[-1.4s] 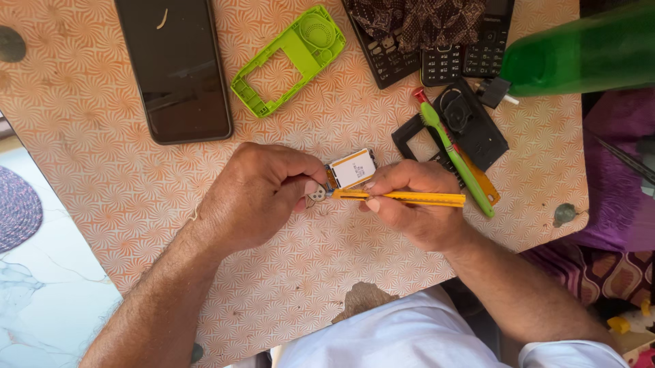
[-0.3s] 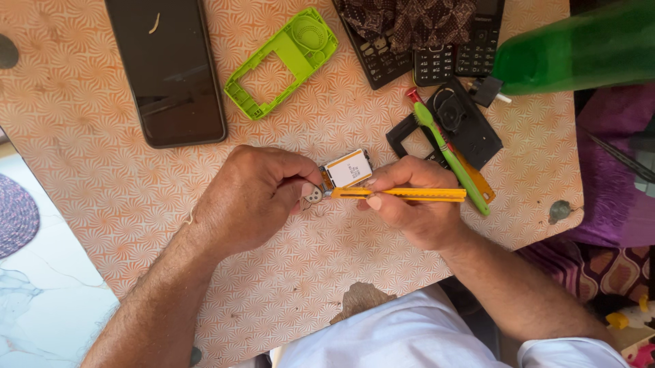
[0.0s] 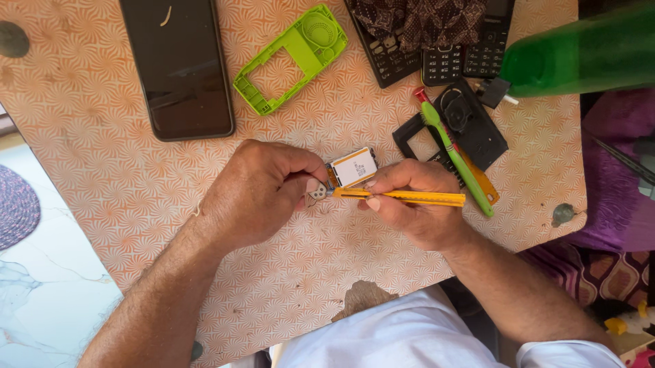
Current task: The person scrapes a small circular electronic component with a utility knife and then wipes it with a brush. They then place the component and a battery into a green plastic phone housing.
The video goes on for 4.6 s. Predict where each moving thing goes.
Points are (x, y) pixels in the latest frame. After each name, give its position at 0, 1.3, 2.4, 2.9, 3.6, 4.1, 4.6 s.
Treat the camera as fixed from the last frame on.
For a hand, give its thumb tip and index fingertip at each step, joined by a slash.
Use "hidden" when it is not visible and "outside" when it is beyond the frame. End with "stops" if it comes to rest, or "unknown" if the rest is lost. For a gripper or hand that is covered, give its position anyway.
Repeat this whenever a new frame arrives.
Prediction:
yellow utility knife: (399, 196) (399, 192) (397, 197) (397, 198) (397, 202) (407, 211) (405, 201)
left hand: (305, 184)/(325, 181) (307, 187)/(327, 182) (309, 189)/(329, 186) (308, 188)/(330, 183) (310, 186)/(327, 182) (319, 184)/(335, 177) (316, 187)/(330, 180)
right hand: (376, 200)/(377, 190) (376, 197)/(376, 187) (374, 206)/(375, 193) (373, 207)/(374, 194) (372, 208)/(376, 197) (383, 212)/(387, 200) (384, 207)/(386, 194)

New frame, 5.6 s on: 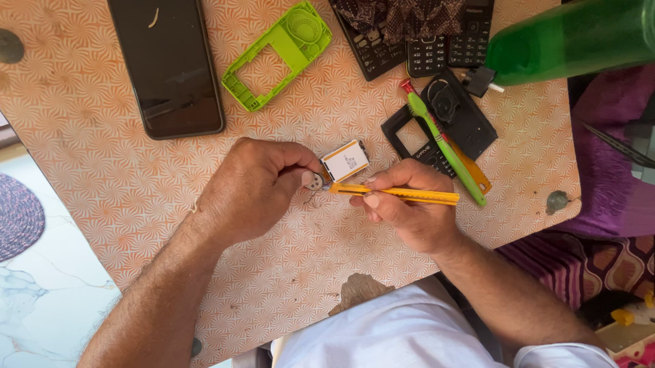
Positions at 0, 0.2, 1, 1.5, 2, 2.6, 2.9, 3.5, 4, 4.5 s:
yellow utility knife: (394, 193) (393, 191) (391, 195) (389, 194) (387, 196) (384, 199) (387, 196) (407, 212) (399, 203) (398, 201)
left hand: (300, 176)/(320, 170) (297, 178)/(317, 173) (297, 178)/(316, 172) (300, 177)/(315, 171) (299, 175)/(317, 168) (299, 177)/(316, 170) (299, 178)/(315, 170) (309, 183)/(323, 172) (319, 180)/(326, 184) (320, 173)/(326, 180)
right hand: (374, 198)/(375, 189) (374, 195)/(374, 186) (369, 200)/(370, 188) (369, 199)/(369, 189) (364, 202)/(366, 192) (365, 205)/(366, 195) (365, 201)/(368, 190) (388, 212)/(389, 200) (384, 204)/(385, 195) (385, 203)/(383, 194)

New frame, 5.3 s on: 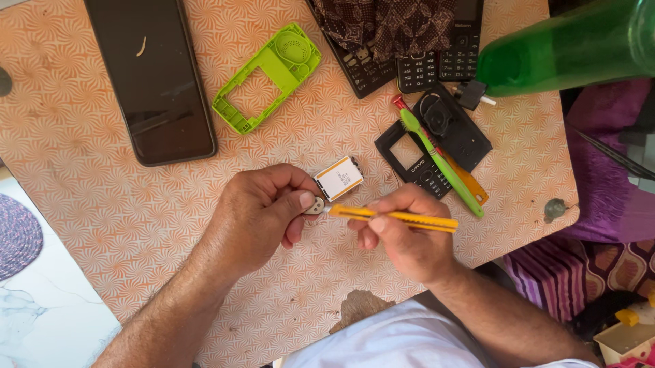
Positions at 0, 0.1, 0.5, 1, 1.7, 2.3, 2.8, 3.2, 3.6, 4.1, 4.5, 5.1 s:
yellow utility knife: (393, 218) (395, 214) (395, 219) (388, 216) (422, 220) (413, 262) (397, 265) (397, 265) (397, 265) (397, 265) (397, 265) (415, 243)
green toothbrush: (440, 163) (440, 163) (440, 163) (440, 163) (440, 163) (440, 163) (442, 149) (374, 212) (371, 199) (431, 168) (464, 147) (454, 172)
left hand: (308, 194)/(315, 204) (308, 193)/(316, 203) (308, 194)/(316, 202) (306, 194)/(316, 201) (282, 212)/(316, 203) (298, 205)/(321, 192) (313, 225)/(323, 206) (307, 216)/(319, 200) (310, 214)/(311, 175) (306, 205)/(315, 193) (314, 216)/(327, 198) (309, 209)/(319, 200)
right hand: (379, 221)/(377, 211) (382, 218)/(379, 206) (382, 223)/(378, 212) (375, 222)/(371, 212) (412, 222)/(407, 209) (405, 267)/(400, 264) (452, 175)/(465, 164) (387, 239)/(386, 227) (383, 229)/(379, 214) (439, 191)/(446, 176) (468, 174)/(485, 158) (406, 251)/(408, 231)

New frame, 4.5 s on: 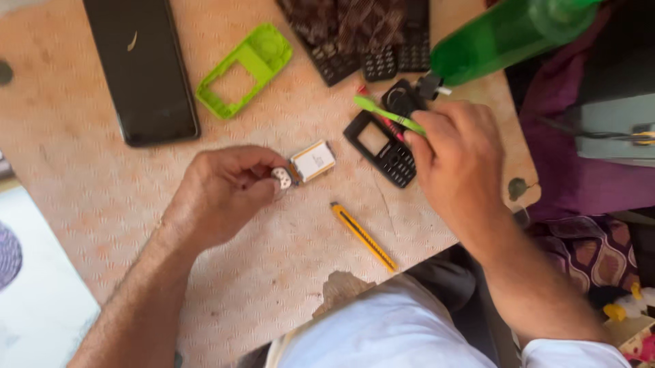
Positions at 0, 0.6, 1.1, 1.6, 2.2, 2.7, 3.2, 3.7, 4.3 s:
yellow utility knife: (363, 237) (370, 207) (357, 186) (378, 196) (368, 172) (365, 175) (372, 167) (367, 167) (365, 169)
green toothbrush: (411, 125) (404, 148) stops
left hand: (277, 187)/(290, 172) (273, 181)/(282, 175) (274, 183)/(285, 177) (273, 189)/(282, 184) (273, 181)/(288, 174) (277, 185)/(291, 166) (279, 185)/(289, 168) (280, 189)/(294, 176) (279, 192)/(294, 179)
right hand: (408, 138)/(416, 120) (361, 214)/(363, 197) (351, 199)/(343, 161) (360, 213)/(344, 192) (343, 177)/(339, 167) (338, 184)/(335, 174) (343, 177)/(344, 164) (337, 176)/(336, 166) (339, 180)/(339, 170)

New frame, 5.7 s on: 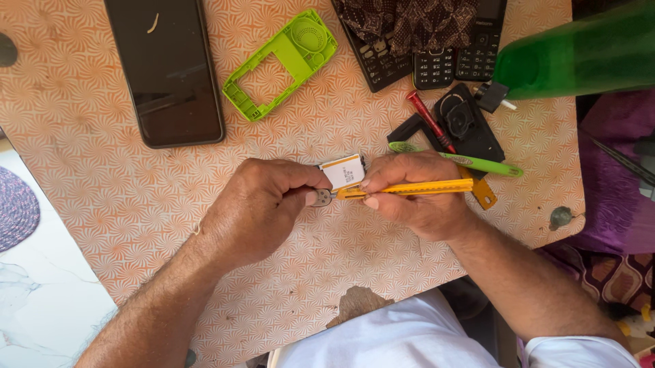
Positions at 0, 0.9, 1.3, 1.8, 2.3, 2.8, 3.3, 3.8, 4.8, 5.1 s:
yellow utility knife: (404, 189) (403, 193) (401, 195) (407, 189) (405, 197) (432, 200) (421, 194) (384, 213) stops
left hand: (308, 196)/(328, 183) (308, 195)/(326, 186) (308, 196)/(325, 184) (310, 197)/(326, 187) (306, 197)/(322, 185) (313, 205)/(323, 191) (311, 208)/(323, 195) (301, 205)/(323, 185) (308, 213)/(336, 182) (306, 210)/(336, 183)
right hand: (371, 202)/(373, 190) (371, 205)/(373, 191) (369, 208)/(372, 192) (373, 200)/(374, 185) (371, 210)/(374, 197) (396, 218)/(398, 206) (384, 195)/(388, 182) (339, 213)/(352, 195) (337, 200)/(347, 188) (338, 204)/(347, 189)

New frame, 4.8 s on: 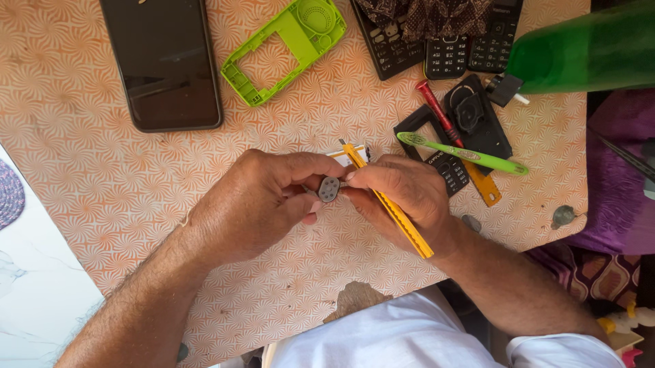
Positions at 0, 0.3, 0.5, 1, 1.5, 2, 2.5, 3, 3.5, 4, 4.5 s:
yellow utility knife: (388, 200) (387, 201) (388, 201) (388, 202) (404, 268) (383, 226) stops
green toothbrush: (463, 153) (463, 153) (463, 153) (463, 153) (463, 153) (471, 145) (425, 194) (392, 193) (393, 201) (393, 188) (410, 191)
left hand: (313, 202)/(342, 171) (311, 199)/(343, 172) (313, 196)/(345, 175) (317, 205)/(332, 184) (316, 200)/(331, 176) (323, 195)/(338, 170) (323, 194)/(336, 171) (327, 199)/(340, 175) (328, 203)/(333, 183) (326, 199)/(328, 183) (325, 195)/(325, 182)
right hand: (344, 190)/(357, 176) (344, 193)/(357, 177) (344, 192)/(357, 177) (344, 195)/(360, 179) (392, 274)/(380, 259) (467, 170)/(479, 146) (435, 204)/(434, 184) (387, 208)/(388, 181) (387, 210)/(382, 184) (397, 200)/(389, 178) (409, 201)/(405, 181)

